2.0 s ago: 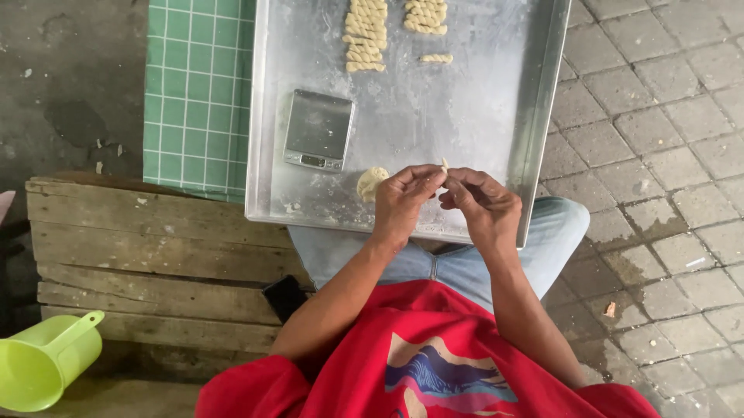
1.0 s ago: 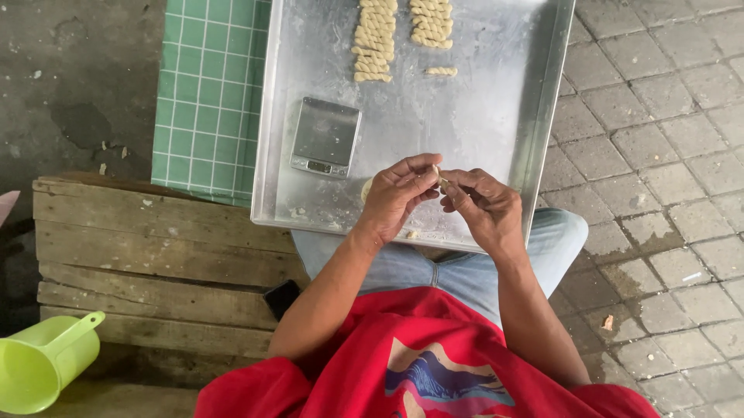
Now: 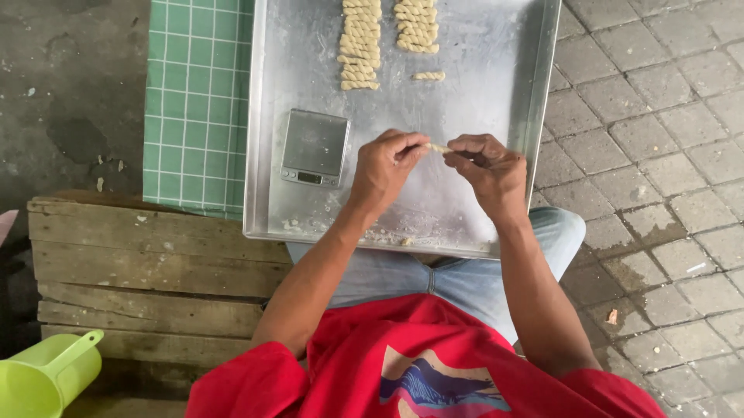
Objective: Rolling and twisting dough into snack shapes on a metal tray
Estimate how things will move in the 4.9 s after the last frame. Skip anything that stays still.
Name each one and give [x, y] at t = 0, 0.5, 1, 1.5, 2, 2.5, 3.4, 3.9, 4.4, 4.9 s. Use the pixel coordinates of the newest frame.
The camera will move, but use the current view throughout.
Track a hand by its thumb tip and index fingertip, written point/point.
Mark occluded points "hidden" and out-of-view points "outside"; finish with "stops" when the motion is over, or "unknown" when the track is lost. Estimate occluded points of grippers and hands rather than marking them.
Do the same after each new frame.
twisted dough piece: [439, 149] [434, 84] [434, 81] [428, 85] stops
small dough piece: hidden hidden hidden hidden hidden hidden [346, 156] [333, 152] [424, 211] [329, 169]
left hand: [426, 149]/[428, 138] [420, 86]/[419, 90] [421, 86]/[420, 80] [416, 96]/[414, 67] [374, 213]/[365, 182] [375, 207]/[373, 187] [346, 163]/[345, 155] [334, 158]/[326, 153] [425, 218]/[419, 201] [348, 161]/[342, 154]
right hand: [449, 156]/[456, 148] [446, 87]/[444, 82] [446, 89]/[441, 78] [450, 100]/[449, 76] [370, 199]/[371, 182] [371, 197]/[378, 187] [385, 176]/[388, 162] [417, 194]/[418, 186] [420, 226]/[426, 210] [421, 208]/[426, 191]

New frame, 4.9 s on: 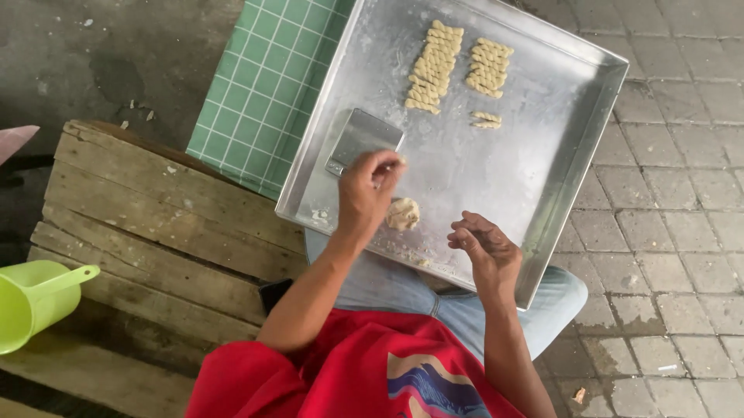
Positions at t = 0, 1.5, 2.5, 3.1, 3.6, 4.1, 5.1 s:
small dough piece: [384, 170] [453, 235] [468, 146] [437, 199] [367, 148] [441, 214] hidden
left hand: [404, 167]/[399, 159] [452, 233]/[449, 221] [428, 231]/[432, 225] [429, 214]/[424, 194] [367, 143]/[361, 132] [439, 217]/[437, 208] [483, 255]/[492, 249]
right hand: [457, 231]/[465, 217] [446, 243]/[449, 229] [468, 149]/[476, 145] [439, 199]/[441, 194] [454, 215]/[450, 207] [443, 220]/[446, 211] [505, 242]/[497, 193]

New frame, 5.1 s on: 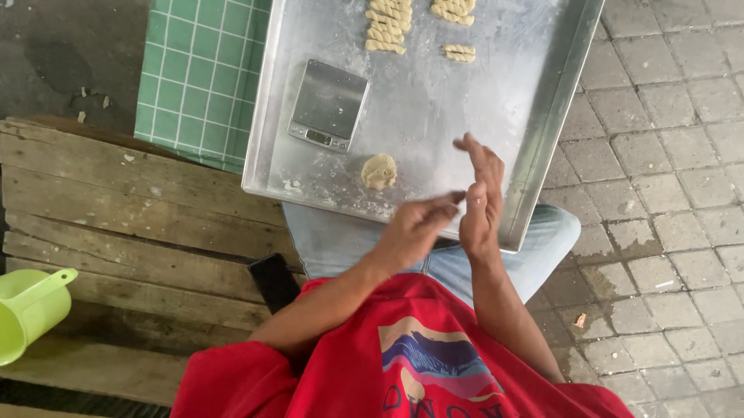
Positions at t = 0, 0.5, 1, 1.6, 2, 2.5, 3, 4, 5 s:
left hand: [459, 207]/[469, 198] [482, 186]/[474, 118] [469, 200]/[456, 153] [467, 201]/[458, 155] [454, 191]/[452, 155] [520, 173]/[535, 130] [559, 66]/[566, 11] [553, 97]/[549, 41] [501, 192]/[511, 141]
right hand: [478, 190]/[467, 137] [488, 197]/[473, 154] [467, 175]/[492, 143] [460, 157]/[492, 126] [551, 92]/[555, 58] [553, 135]/[588, 133] [552, 132]/[583, 130] [549, 136]/[569, 131] [560, 134]/[572, 128]

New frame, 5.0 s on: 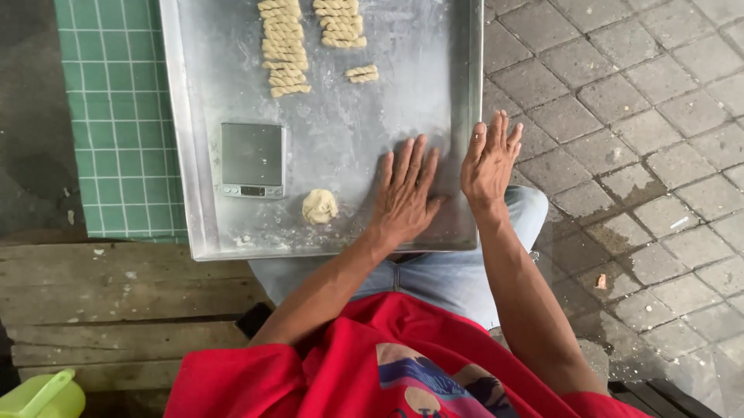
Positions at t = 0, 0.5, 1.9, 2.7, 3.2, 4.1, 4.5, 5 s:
small dough piece: hidden [407, 164] [394, 143] [389, 164] [387, 141] [378, 141] [374, 137] [370, 149]
left hand: [444, 195]/[435, 145] [399, 164]/[396, 160] [378, 154]/[384, 131] [375, 179]/[372, 153] [377, 146]/[375, 107] [370, 141]/[364, 144] [369, 160]/[368, 121] [353, 166]/[354, 133]
right hand: [479, 126]/[497, 113] [472, 137]/[487, 116] [407, 158]/[414, 127] [400, 180]/[405, 153] [391, 142]/[388, 116] [390, 142]/[391, 137] [370, 159]/[381, 122] [399, 186]/[409, 152]

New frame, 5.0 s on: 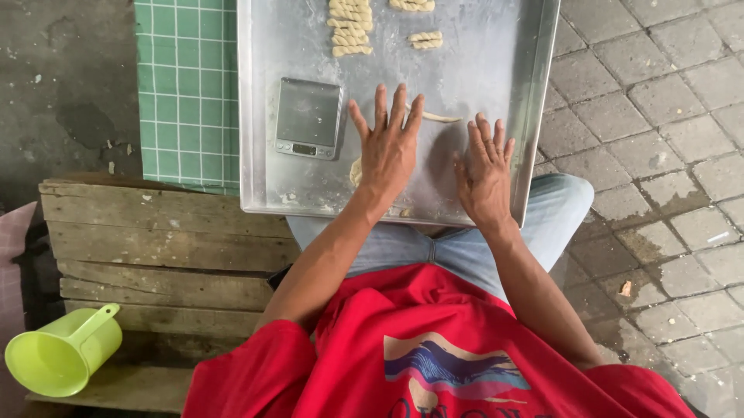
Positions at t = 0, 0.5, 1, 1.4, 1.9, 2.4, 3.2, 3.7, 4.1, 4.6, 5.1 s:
small dough piece: [430, 116] [432, 108] [431, 121] [431, 131] [441, 147] [431, 154] [437, 156] [430, 152] [429, 153] [428, 156] [427, 160]
left hand: [410, 133]/[418, 98] [419, 105]/[418, 109] [429, 160]/[424, 119] [418, 144]/[418, 128] [435, 167]/[435, 159] [435, 157]/[434, 141] [435, 162]/[431, 153] [431, 156]/[411, 145] [427, 157]/[412, 144] [425, 152]/[415, 146] [424, 160]/[420, 146]
right hand: [455, 156]/[471, 122] [435, 111]/[444, 105] [425, 155]/[440, 116] [468, 149]/[471, 135] [444, 155]/[447, 148] [437, 163]/[436, 160] [442, 159]/[444, 153] [436, 161]/[436, 156] [436, 160]/[437, 151] [427, 166]/[431, 151] [431, 168]/[430, 155]

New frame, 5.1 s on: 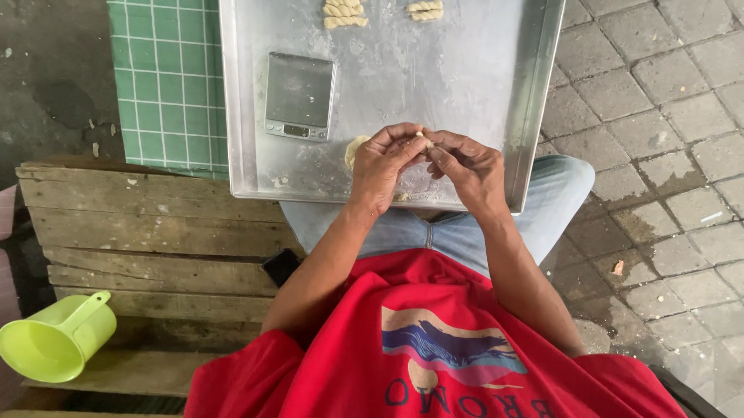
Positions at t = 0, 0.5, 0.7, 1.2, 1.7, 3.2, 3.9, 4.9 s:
small dough piece: [425, 142] [424, 144] [428, 144] [431, 141] [436, 61] [421, 3] [419, 23] [419, 23]
left hand: [422, 142]/[418, 126] [425, 143]/[419, 129] [423, 152]/[420, 133] [415, 138]/[417, 133] [420, 59]/[421, 57] [417, 20]/[404, 10] [373, 166]/[372, 138] [370, 169]/[367, 142]
right hand: [430, 150]/[429, 136] [435, 153]/[436, 142] [443, 148]/[441, 141] [442, 148]/[444, 136] [449, 65]/[455, 55] [440, 8]/outside [433, 118]/[447, 81] [450, 94]/[442, 89]

